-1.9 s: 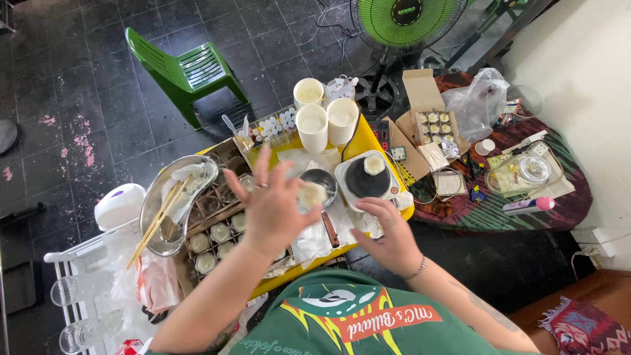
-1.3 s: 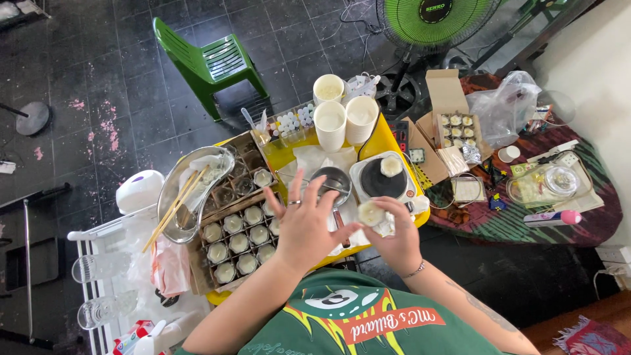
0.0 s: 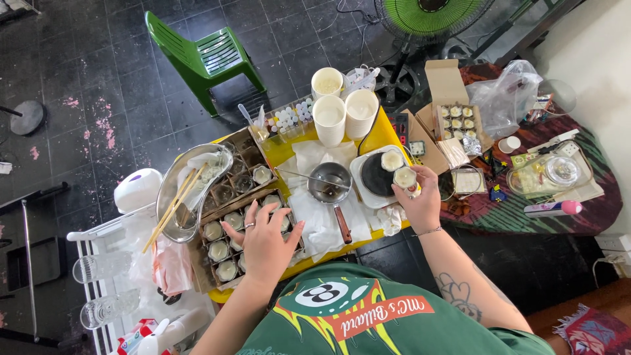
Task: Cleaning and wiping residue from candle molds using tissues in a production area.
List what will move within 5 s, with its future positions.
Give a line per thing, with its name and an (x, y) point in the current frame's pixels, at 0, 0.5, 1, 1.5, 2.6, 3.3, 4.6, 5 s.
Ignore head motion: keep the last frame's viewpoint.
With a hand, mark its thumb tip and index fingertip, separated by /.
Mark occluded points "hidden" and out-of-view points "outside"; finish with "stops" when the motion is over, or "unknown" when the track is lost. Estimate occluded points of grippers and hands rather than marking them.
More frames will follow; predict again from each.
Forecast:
small glass mold with cream wax: (261, 175) (261, 175) (261, 175) (261, 174) (308, 176) (374, 178) (321, 201) (328, 231)
left hand: (301, 224)/(287, 213) (290, 227)/(279, 217) (271, 199)/(253, 188) (272, 179)/(248, 176) (311, 187)/(294, 174) (373, 183)/(359, 181) (308, 201)/(315, 193) (327, 241)/(322, 225)
right hand: (394, 188)/(415, 167) (383, 175)/(406, 146) (384, 186)/(430, 152) (402, 204)/(442, 178) (406, 204)/(441, 180) (418, 212)/(447, 186) (390, 218)/(394, 209) (336, 246)/(332, 218)

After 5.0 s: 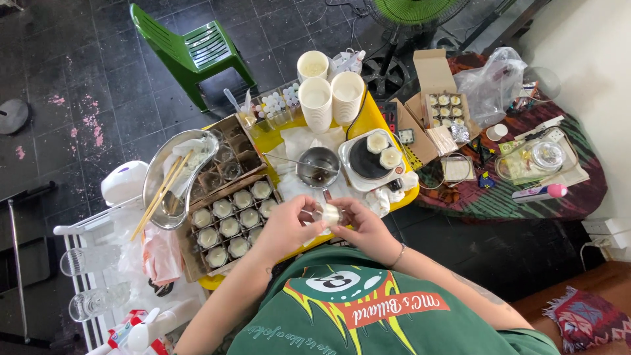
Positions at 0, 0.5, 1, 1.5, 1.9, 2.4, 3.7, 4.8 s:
large white tissue sheet: hidden hidden hidden hidden hidden hidden (166, 251) (277, 224)
left hand: (324, 225)/(319, 211) (319, 228)/(311, 208) (275, 226)/(268, 219) (177, 253)/(176, 246) (178, 243)/(161, 234) (173, 242)/(159, 235) (117, 267)/(126, 250) (248, 227)/(260, 223)
right hand: (334, 231)/(329, 204) (350, 217)/(351, 198) (354, 207)/(352, 193) (335, 211)/(331, 200) (354, 212)/(351, 203) (361, 219)/(360, 209) (322, 227)/(317, 227) (290, 236)/(283, 220)

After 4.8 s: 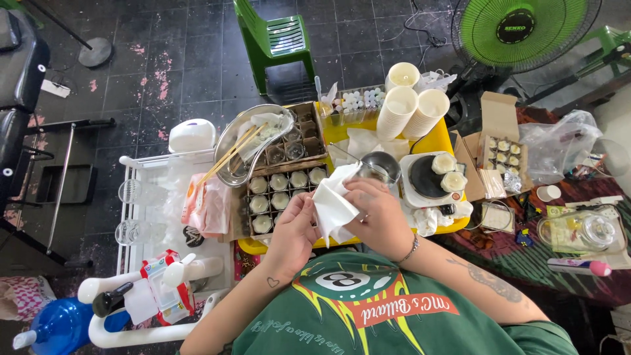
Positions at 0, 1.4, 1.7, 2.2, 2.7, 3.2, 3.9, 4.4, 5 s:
large white tissue sheet: (334, 204) (452, 212) (463, 251) (456, 227) (409, 211) (386, 233) (446, 228) (459, 241) (447, 226)
small folded white tissue: hidden (365, 145) (359, 133) (365, 133) stops
left hand: (306, 200)/(316, 200) (351, 144)/(352, 140) (354, 151)/(354, 149) (384, 153)/(380, 149) (410, 223)/(402, 197) (377, 194)/(383, 183) (379, 202)/(383, 187) (377, 214)/(362, 192) (369, 208)/(364, 184)
right hand: (343, 219)/(343, 201) (494, 213)/(480, 193) (473, 242)/(480, 236) (466, 221)/(464, 204) (412, 204)/(419, 186) (398, 237)/(393, 228) (450, 236)/(452, 219) (447, 238)/(446, 228) (446, 226)/(441, 206)

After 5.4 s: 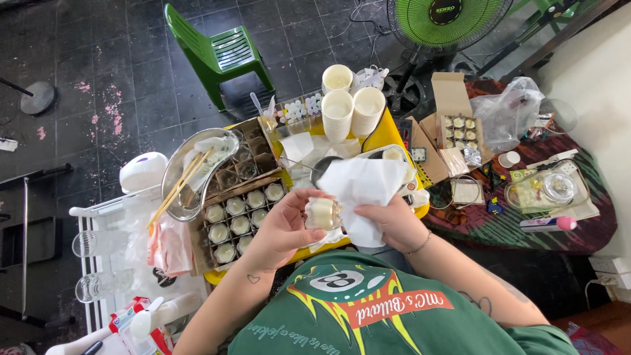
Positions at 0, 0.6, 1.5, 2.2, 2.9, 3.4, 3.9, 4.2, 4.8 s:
small glass mold with cream wax: (322, 213) (325, 213) hidden (361, 207) (361, 215) (363, 215) (369, 220) (374, 227) (361, 221)
large white tissue sheet: (362, 194) (364, 212) (352, 205) (375, 211) (366, 223) (368, 223) (372, 217) (377, 225) (377, 222)
left hand: (322, 235)/(321, 196) (316, 228)/(322, 197) (337, 196)/(333, 199) (368, 230)/(353, 193) (369, 236)/(353, 201) (368, 238)/(346, 190) (384, 234)/(355, 190) (387, 243)/(372, 209) (373, 236)/(360, 206)
right hand: (359, 211)/(352, 187) (368, 219)/(362, 199) (373, 196)/(354, 180) (376, 206)/(358, 193) (377, 213)/(360, 198) (380, 210)/(359, 196) (381, 196)/(362, 197) (381, 199)/(364, 198) (377, 202)/(347, 202)

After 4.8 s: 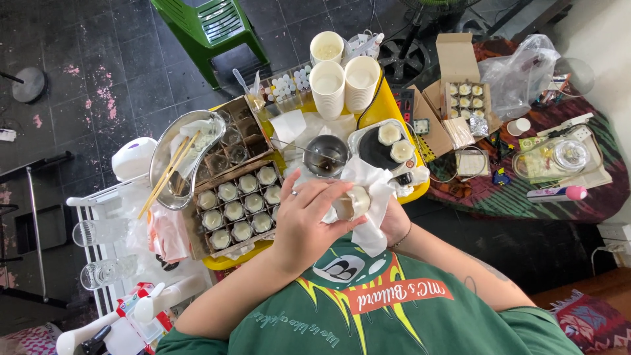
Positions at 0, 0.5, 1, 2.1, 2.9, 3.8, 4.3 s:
small glass mold with cream wax: (351, 202) (343, 198) (345, 203) (358, 150) (368, 146) hidden hidden
small glass mold with cream wax: (389, 134) (389, 134) (389, 134) (389, 134) (389, 134) (403, 124) (351, 168)
large white tissue sheet: (371, 202) (369, 205) (371, 210) (451, 215) (457, 214) (463, 192) (364, 175)
left hand: (363, 217)/(348, 186) (354, 211)/(339, 184) (357, 220)/(348, 189) (367, 161)/(363, 135) (382, 159)/(375, 114) (402, 136)/(402, 107) (355, 186)/(350, 147)
right hand: (370, 182)/(340, 183) (361, 188)/(347, 178) (358, 197)/(344, 187) (464, 194)/(450, 188) (466, 194)/(457, 190) (478, 167)/(451, 168) (381, 156)/(351, 151)

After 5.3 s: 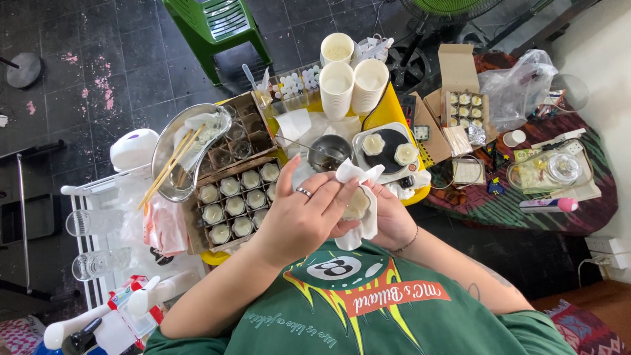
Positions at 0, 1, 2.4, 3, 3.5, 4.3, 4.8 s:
small glass mold with cream wax: (405, 154) (405, 154) (405, 154) (405, 154) (405, 154) (411, 159) (433, 180)
small glass mold with cream wax: (355, 202) (344, 195) (362, 162) (401, 131) (398, 136) (408, 132) (417, 128)
large white tissue sheet: (360, 204) (354, 187) (386, 210) (433, 218) (443, 212) (447, 211) (437, 199)
left hand: (354, 217)/(354, 180) (349, 204)/(337, 181) (365, 179)/(357, 146) (391, 142)/(402, 122) (386, 144)/(397, 130) (407, 155)/(413, 157) (430, 197)/(452, 168)
right hand: (362, 187)/(342, 179) (360, 176)/(347, 178) (396, 203)/(392, 194) (431, 208)/(433, 204) (443, 203)/(443, 199) (461, 198)/(447, 192) (459, 179)/(431, 173)

